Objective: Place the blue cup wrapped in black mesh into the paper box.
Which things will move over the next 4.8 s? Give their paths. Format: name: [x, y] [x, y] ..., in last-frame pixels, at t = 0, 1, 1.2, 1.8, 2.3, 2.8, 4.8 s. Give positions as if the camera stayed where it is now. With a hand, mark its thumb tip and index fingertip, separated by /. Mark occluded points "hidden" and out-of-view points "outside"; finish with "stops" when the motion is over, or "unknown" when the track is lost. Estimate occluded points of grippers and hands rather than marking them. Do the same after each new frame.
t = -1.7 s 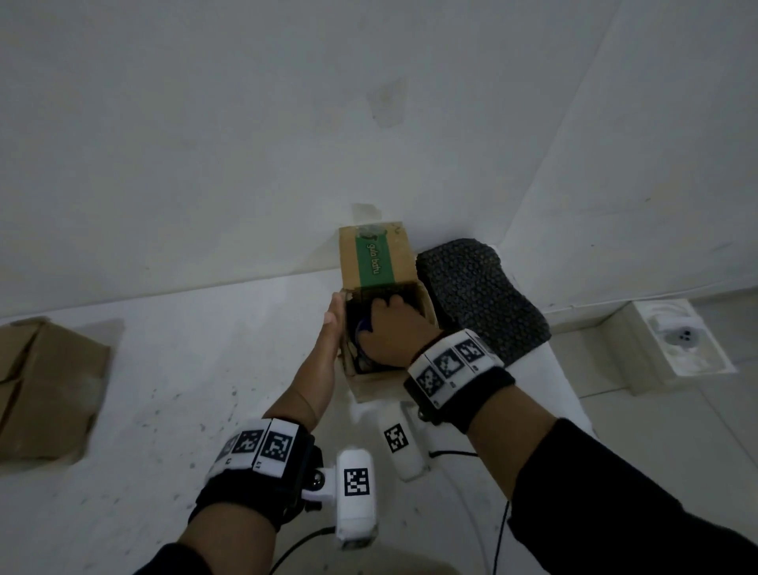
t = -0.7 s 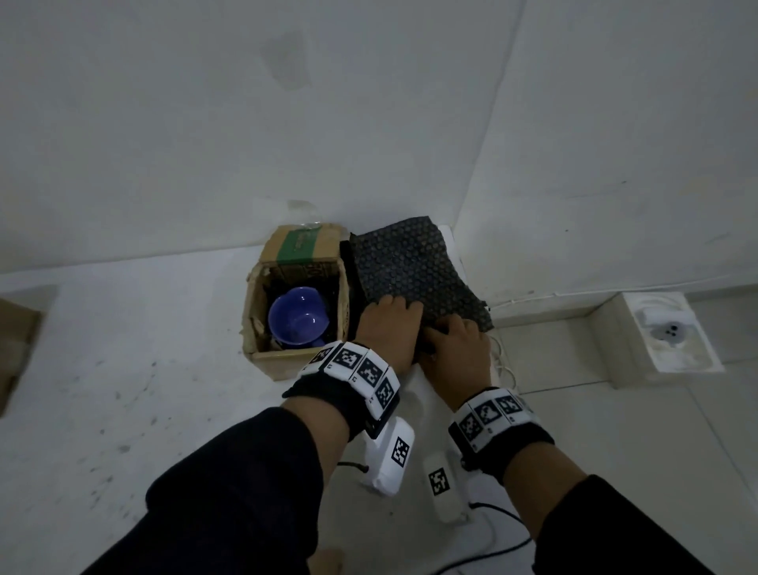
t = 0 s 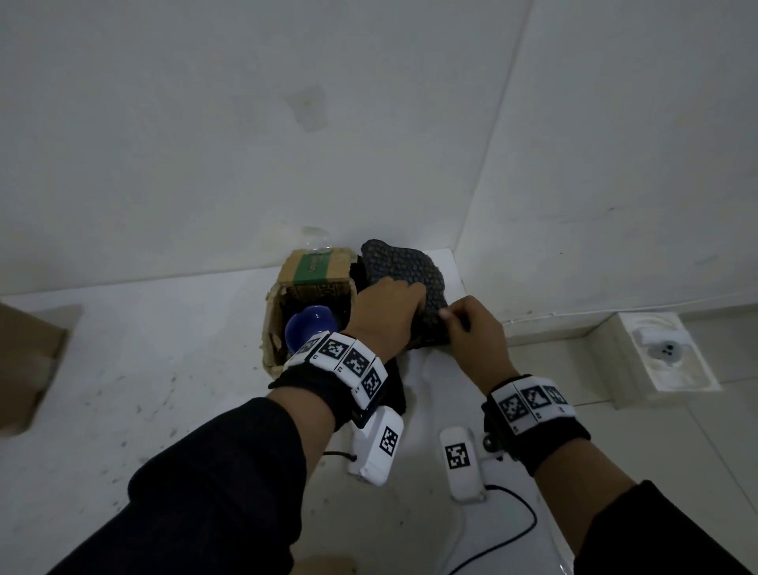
large black mesh sheet: [405, 285] [351, 235] [321, 281] [288, 307] [280, 319] [276, 313] [283, 326]
left hand: [407, 310]/[420, 300] [293, 223]/[265, 205] [238, 261]/[262, 254] [246, 314]/[241, 301] [269, 280]/[251, 264] [227, 287]/[270, 282] [237, 294]/[262, 283]
right hand: [443, 310]/[447, 319] [417, 206]/[404, 192] [399, 249]/[357, 247] [340, 293]/[326, 266] [301, 327]/[312, 321] [287, 326]/[282, 317] [276, 350]/[287, 325]

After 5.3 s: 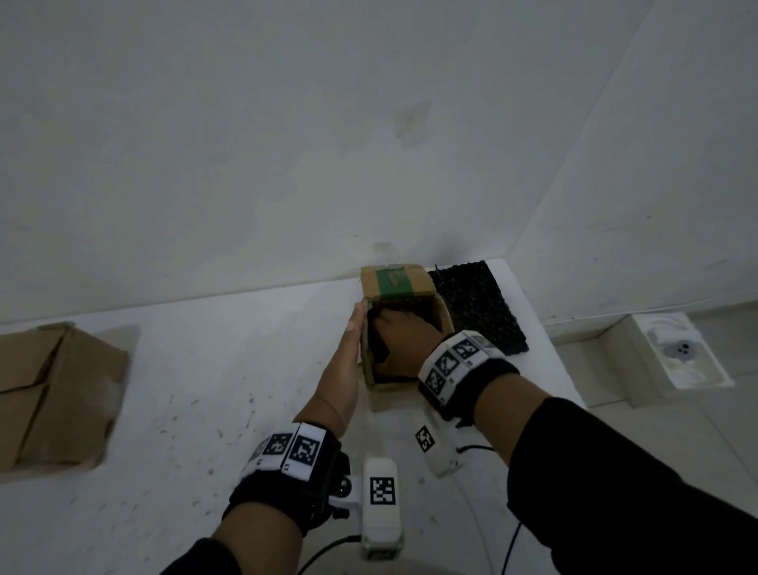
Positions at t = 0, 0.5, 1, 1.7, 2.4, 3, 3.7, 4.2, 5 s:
large black mesh sheet: [378, 339] [401, 318] [402, 344] stops
narrow black padding strip: [466, 392] [466, 392] [466, 392] [485, 374] [600, 251] [413, 304] [391, 328] [393, 322] [400, 316]
left hand: [359, 318]/[372, 300] [357, 317]/[366, 298] [403, 332]/[396, 300] [491, 431]/[507, 379] [530, 276]/[521, 266] [386, 323]/[389, 296] [376, 339]/[372, 295] [371, 345]/[368, 296] [368, 329]/[366, 299]
right hand: [366, 361]/[374, 332] [371, 363]/[367, 321] [464, 356]/[457, 327] [511, 431]/[510, 432] [637, 257]/[665, 238] [452, 346]/[450, 333] [402, 338]/[410, 327] [389, 360]/[383, 326] [375, 352]/[373, 349]

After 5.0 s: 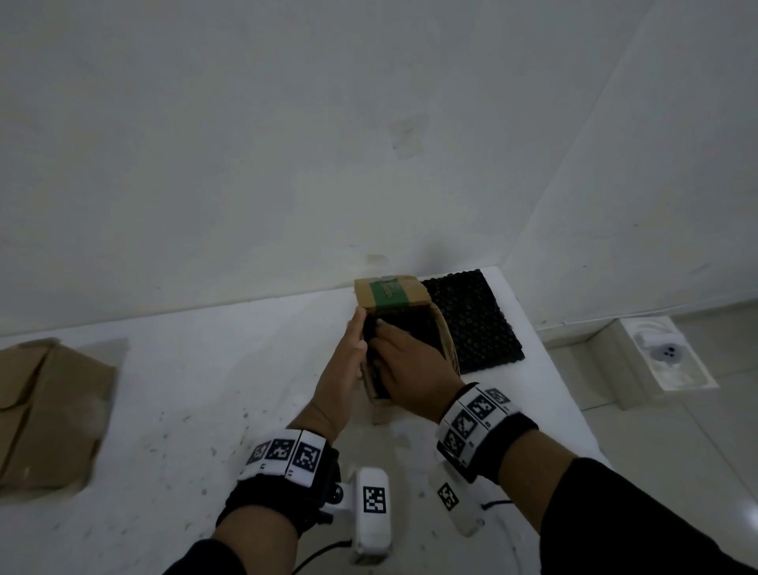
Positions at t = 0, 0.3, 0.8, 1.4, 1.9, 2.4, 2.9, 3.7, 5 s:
narrow black padding strip: [397, 327] [392, 324] [388, 335] [388, 351] hidden hidden hidden hidden hidden
rectangular black mesh sheet: [474, 319] [474, 319] [474, 319] [474, 319] [474, 319] [481, 328] [527, 342] [422, 311] [403, 339]
left hand: [365, 342]/[363, 311] [363, 341]/[365, 309] [365, 342]/[364, 308] [382, 335]/[371, 307] [523, 336]/[510, 305] [490, 358]/[462, 342] [527, 353]/[493, 337] [386, 331]/[368, 313] [324, 329]/[366, 321]
right hand: [372, 365]/[369, 360] [366, 353]/[362, 337] [375, 359]/[395, 323] [386, 351]/[393, 334] [504, 334]/[511, 304] [504, 356]/[505, 346] [562, 357]/[564, 350] [473, 322]/[475, 321] [373, 382]/[366, 328]

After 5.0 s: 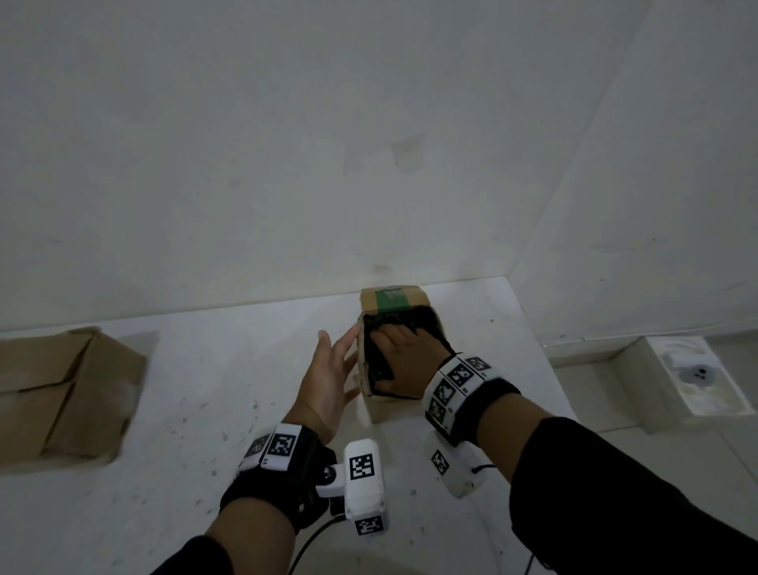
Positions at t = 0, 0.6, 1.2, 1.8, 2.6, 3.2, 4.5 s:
small cardboard box with green tape: [402, 350] [402, 350] [402, 350] [402, 350] [402, 350] [405, 354] [414, 374]
rectangular black mesh sheet: [400, 341] [399, 352] [400, 347] [402, 347] [401, 357] [404, 353] hidden
left hand: [326, 329]/[365, 323] [334, 336]/[359, 321] [341, 337]/[365, 323] [342, 343]/[363, 328] [343, 342]/[368, 327] [341, 340]/[366, 326] [398, 391]/[370, 333]
right hand: [371, 381]/[368, 330] [409, 369]/[374, 337] [376, 364]/[398, 324] [375, 373]/[373, 331] [415, 375]/[378, 330] [419, 319]/[417, 291] [435, 383]/[437, 350]

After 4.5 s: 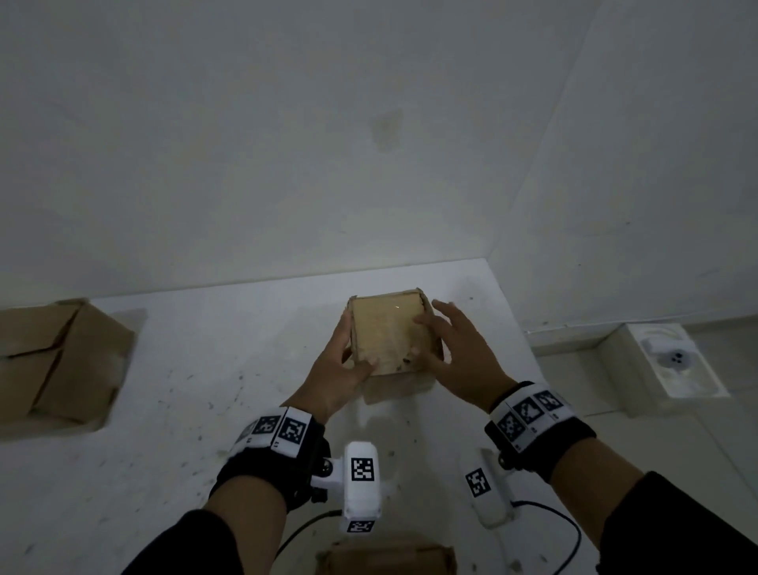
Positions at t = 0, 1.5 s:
small cardboard box with green tape: [392, 340] [359, 323]
left hand: [377, 356]/[350, 303] [350, 342]/[323, 299]
right hand: [411, 348]/[415, 319] [362, 370]/[388, 282]

